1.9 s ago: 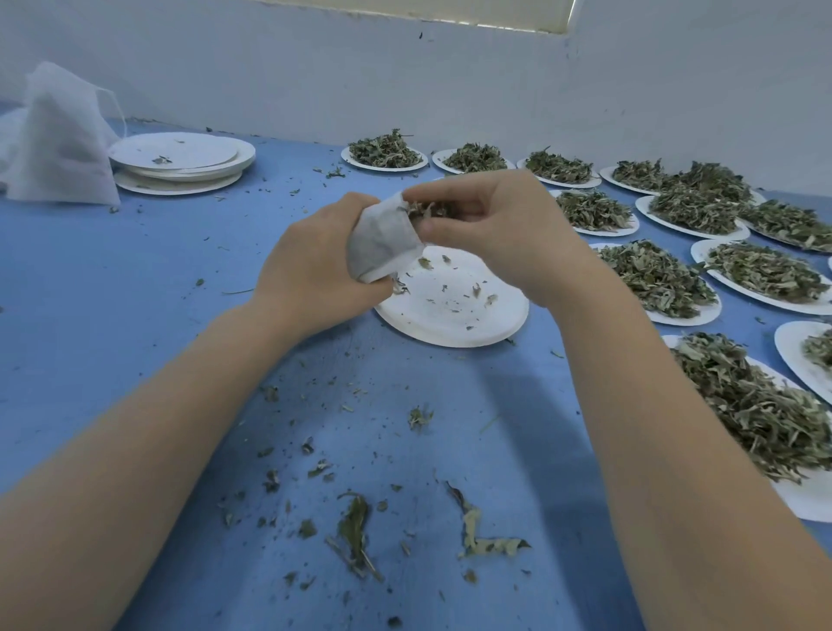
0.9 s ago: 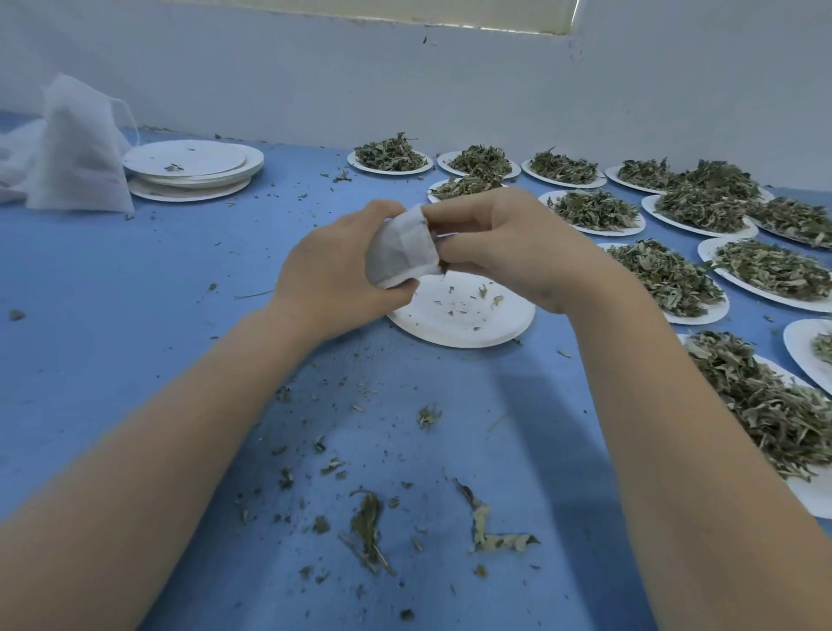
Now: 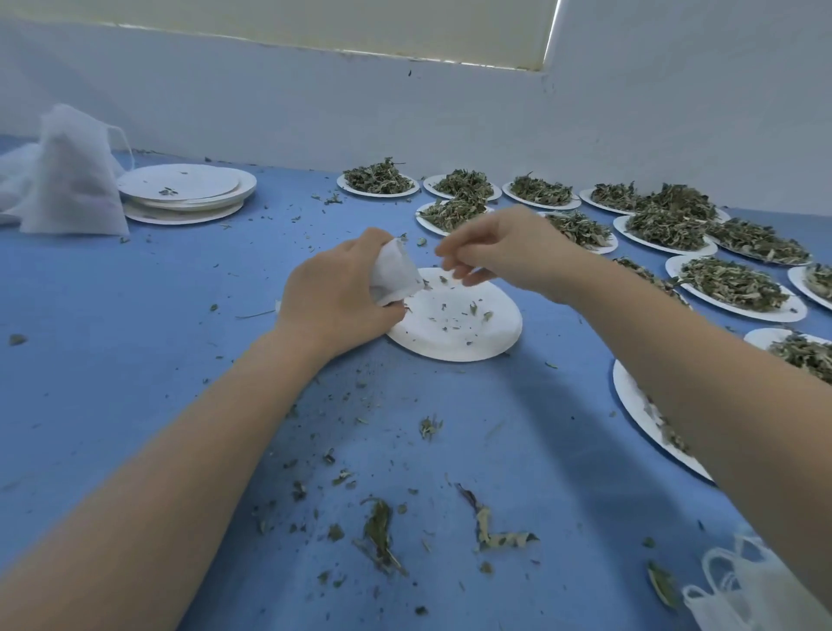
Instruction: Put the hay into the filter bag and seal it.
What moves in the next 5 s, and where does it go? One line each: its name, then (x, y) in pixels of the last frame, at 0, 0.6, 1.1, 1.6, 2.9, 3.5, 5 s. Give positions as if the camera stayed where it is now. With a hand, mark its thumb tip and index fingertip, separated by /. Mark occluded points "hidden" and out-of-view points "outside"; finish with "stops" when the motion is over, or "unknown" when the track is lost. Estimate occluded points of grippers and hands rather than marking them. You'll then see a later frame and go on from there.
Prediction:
white filter bag: (393, 273) (368, 271) (370, 275) (375, 278) (376, 282) (374, 285) (380, 274)
left hand: (398, 297)/(387, 245) (371, 291)/(363, 243) (372, 293)/(366, 245) (375, 296)/(371, 246) (375, 295)/(371, 250) (376, 298)/(372, 252) (393, 306)/(378, 261)
right hand: (461, 251)/(434, 253) (445, 283)/(406, 288) (474, 283)/(422, 299) (503, 293)/(461, 291) (466, 286)/(415, 298) (442, 329)/(428, 334) (410, 360)/(475, 266)

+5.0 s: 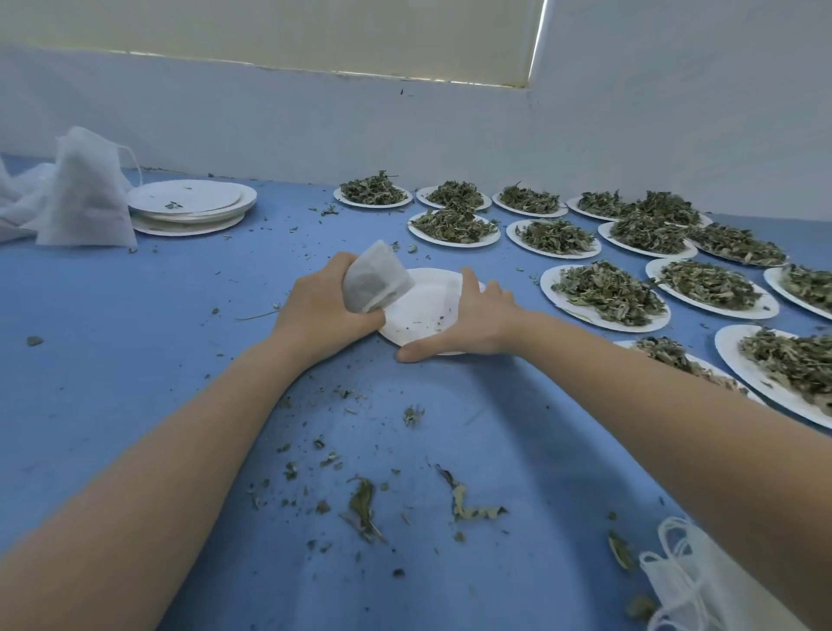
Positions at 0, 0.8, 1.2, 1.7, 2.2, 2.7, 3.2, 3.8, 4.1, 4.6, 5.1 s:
white filter bag: (373, 280) (126, 210) (128, 211) (88, 210) (99, 206) stops
white paper plate: (430, 310) (221, 198) (192, 201) stops
white paper plate with hay: (454, 229) (454, 229) (454, 229) (454, 229) (454, 229) (453, 230) (455, 238) (462, 287) (446, 343) (458, 353) (458, 353)
left hand: (382, 307)/(368, 265) (131, 221)/(88, 192) (123, 211)/(83, 188) (144, 201)/(109, 160) (387, 236)/(370, 211) (408, 228)/(396, 211) (411, 235)/(397, 209) (391, 313)/(386, 296) (377, 365)/(391, 354) (492, 345)/(492, 299) outside
right hand: (397, 356)/(461, 269) (168, 229)/(256, 178) (142, 212)/(222, 185) (172, 201)/(222, 178) (389, 228)/(424, 211) (425, 245)/(492, 227) (426, 252)/(500, 238) (432, 324)/(524, 278) (416, 389)/(507, 325) (467, 379)/(529, 309) outside

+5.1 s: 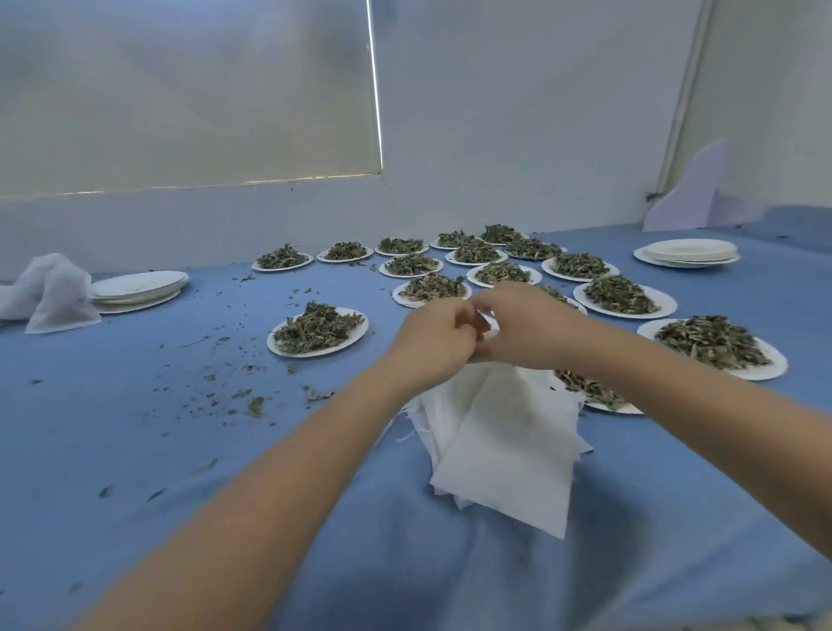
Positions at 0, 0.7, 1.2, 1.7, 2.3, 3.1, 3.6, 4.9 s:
white filter bag: (511, 442) (475, 421) (380, 320) (326, 295) (287, 290) (273, 326) (279, 323) (284, 312)
pinch of dried hay: hidden hidden hidden hidden hidden (318, 313) (302, 297) (299, 299)
left hand: (460, 329)/(486, 329) (481, 338)/(479, 333) (379, 249)/(387, 250) (319, 237)/(324, 223) (252, 307)/(258, 244) (254, 330)/(259, 296) (257, 328)/(264, 294) (286, 313)/(278, 284)
right hand: (452, 352)/(469, 331) (481, 355)/(493, 336) (378, 272)/(394, 287) (314, 250)/(302, 273) (266, 232)/(245, 269) (301, 311)/(316, 303) (299, 286)/(295, 285) (287, 295)/(287, 284)

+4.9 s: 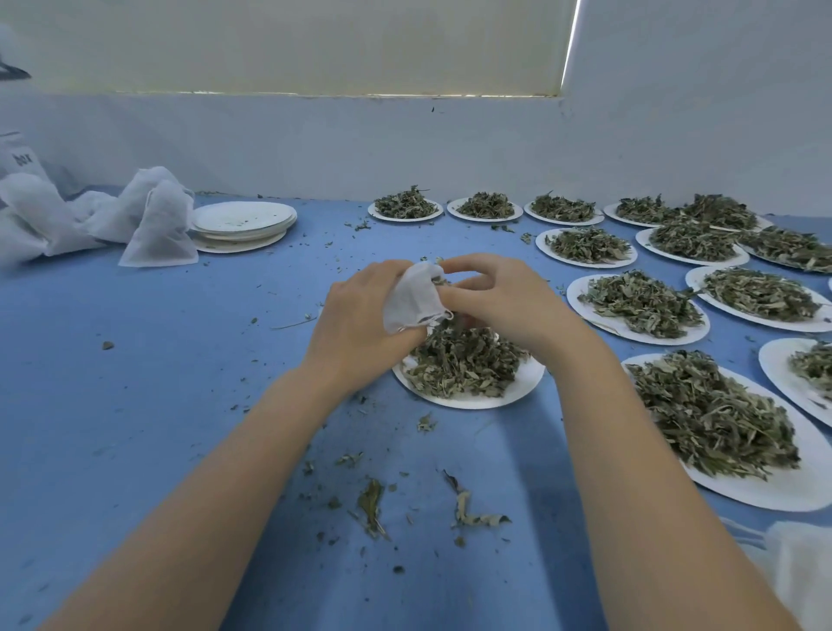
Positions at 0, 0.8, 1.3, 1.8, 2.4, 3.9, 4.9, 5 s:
pinch of dried hay: (449, 302) (452, 284) hidden hidden hidden (471, 306) (457, 276) hidden
left hand: (424, 319)/(418, 269) (433, 316)/(421, 273) (441, 302)/(423, 282) (444, 310)/(421, 245) (431, 306)/(411, 250) (401, 328)/(403, 282) (440, 309)/(415, 268) (436, 309)/(414, 268)
right hand: (433, 295)/(431, 272) (434, 298)/(420, 272) (433, 279)/(401, 274) (434, 301)/(388, 280) (431, 292)/(405, 299) (470, 300)/(466, 283) (435, 281)/(419, 280) (435, 291)/(413, 277)

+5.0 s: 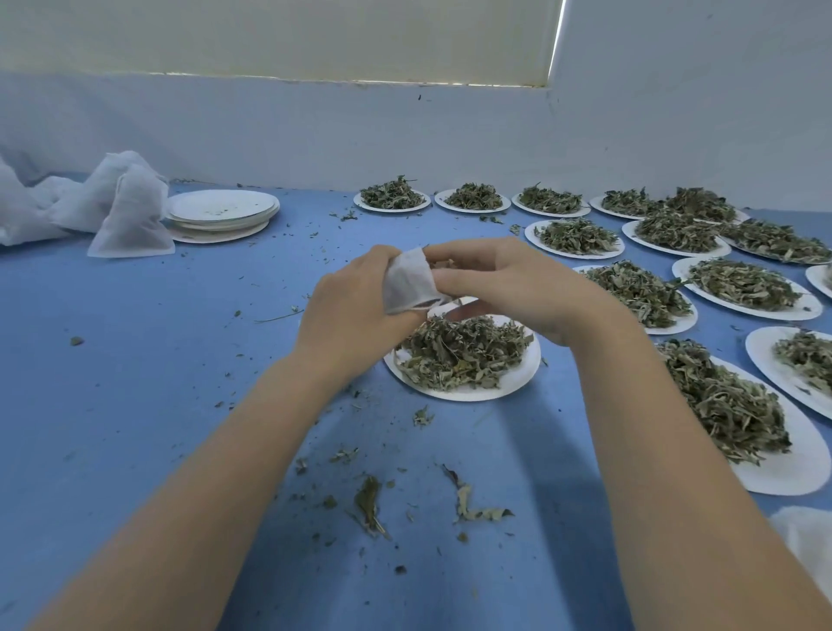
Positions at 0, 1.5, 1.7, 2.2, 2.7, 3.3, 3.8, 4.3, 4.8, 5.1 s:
white filter bag: (408, 282) (406, 274) (407, 274) (387, 274) (376, 286) (381, 294) (406, 288) (383, 291) stops
pinch of dried hay: hidden hidden hidden hidden (433, 332) (463, 275) hidden hidden hidden (436, 336)
left hand: (431, 299)/(407, 257) (439, 296)/(415, 246) (438, 294)/(415, 248) (376, 305)/(372, 246) (366, 315)/(362, 264) (369, 319)/(370, 270) (414, 316)/(405, 272) (396, 311)/(384, 261) (397, 312)/(380, 266) (390, 315)/(378, 267)
right hand: (430, 280)/(407, 266) (418, 286)/(386, 262) (413, 276)/(406, 263) (436, 254)/(430, 247) (424, 342)/(418, 321) (460, 285)/(447, 270) (428, 280)/(420, 267) (439, 296)/(432, 290) (424, 373)/(410, 322) (432, 345)/(411, 326)

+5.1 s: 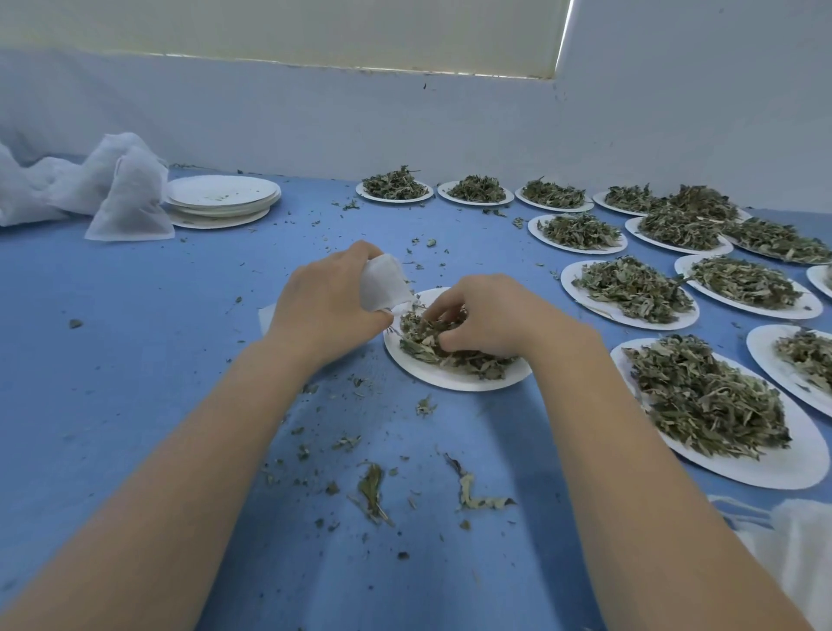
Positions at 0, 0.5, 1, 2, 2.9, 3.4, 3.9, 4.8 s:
white filter bag: (382, 284) (369, 278) (384, 299) (410, 290) (386, 280) (389, 290) stops
pinch of dried hay: (439, 327) (425, 322) (449, 280) hidden hidden hidden hidden (443, 301)
left hand: (394, 304)/(382, 256) (377, 297)/(365, 251) (388, 320)/(389, 266) (429, 310)/(423, 260) (404, 296)/(389, 257) (407, 309)/(388, 265) (406, 310)/(387, 266) (400, 315)/(388, 269)
right hand: (435, 336)/(414, 316) (420, 336)/(418, 326) (445, 283)/(428, 279) (421, 298)/(401, 302) (444, 303)/(403, 309) (411, 333)/(448, 316) (402, 333)/(440, 316) (436, 309)/(443, 316)

